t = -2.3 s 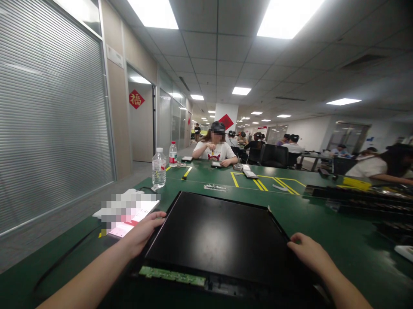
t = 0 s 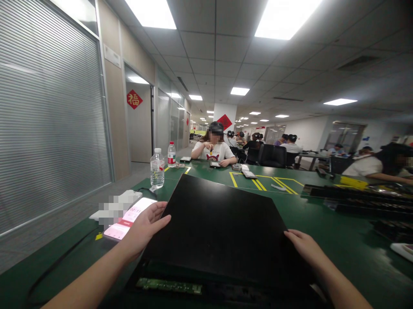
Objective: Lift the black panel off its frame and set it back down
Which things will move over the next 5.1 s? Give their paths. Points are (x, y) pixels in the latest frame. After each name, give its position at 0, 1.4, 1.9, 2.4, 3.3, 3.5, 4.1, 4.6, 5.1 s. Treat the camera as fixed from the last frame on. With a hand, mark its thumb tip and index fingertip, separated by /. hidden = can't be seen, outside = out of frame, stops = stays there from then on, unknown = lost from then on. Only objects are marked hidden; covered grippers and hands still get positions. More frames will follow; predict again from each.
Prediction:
black flat panel: (221, 225) (241, 224) (283, 222) (324, 220) (313, 224) stops
left hand: (172, 216)/(171, 206) (173, 213)/(177, 210) (172, 228)/(176, 216) (175, 235)/(180, 225) (174, 239)/(180, 230) (175, 240)/(180, 231) (175, 242)/(180, 233) (175, 241)/(181, 233) (171, 235)/(177, 229)

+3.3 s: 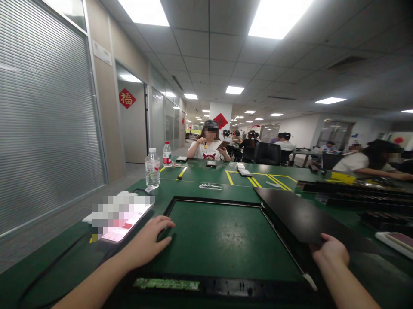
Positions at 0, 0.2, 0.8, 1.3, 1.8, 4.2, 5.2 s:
black flat panel: (303, 217) (303, 217) (303, 216) (302, 216) (301, 216) (236, 221) (213, 220)
left hand: (170, 237)/(176, 228) (171, 237)/(176, 229) (171, 239)/(176, 230) (171, 238)/(177, 230) (167, 233)/(174, 227) (165, 209)/(170, 209) (154, 204)/(163, 197)

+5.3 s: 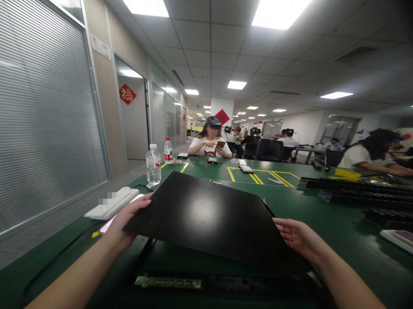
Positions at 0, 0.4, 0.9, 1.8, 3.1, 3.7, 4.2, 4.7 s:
black flat panel: (212, 216) (211, 220) (215, 223) (217, 227) (218, 229) (219, 228) (220, 227) (220, 232)
left hand: (151, 200)/(160, 192) (155, 203)/(161, 195) (162, 212)/(163, 204) (167, 218)/(168, 212) (165, 220)/(171, 209) (169, 218)/(172, 209) (170, 213)/(172, 208) (169, 222)/(171, 218)
right hand: (278, 223)/(272, 220) (283, 221)/(278, 215) (286, 219)/(280, 215) (284, 219)/(282, 217) (283, 225)/(280, 221) (284, 227)/(280, 226) (286, 227)/(282, 223) (288, 226)/(282, 224)

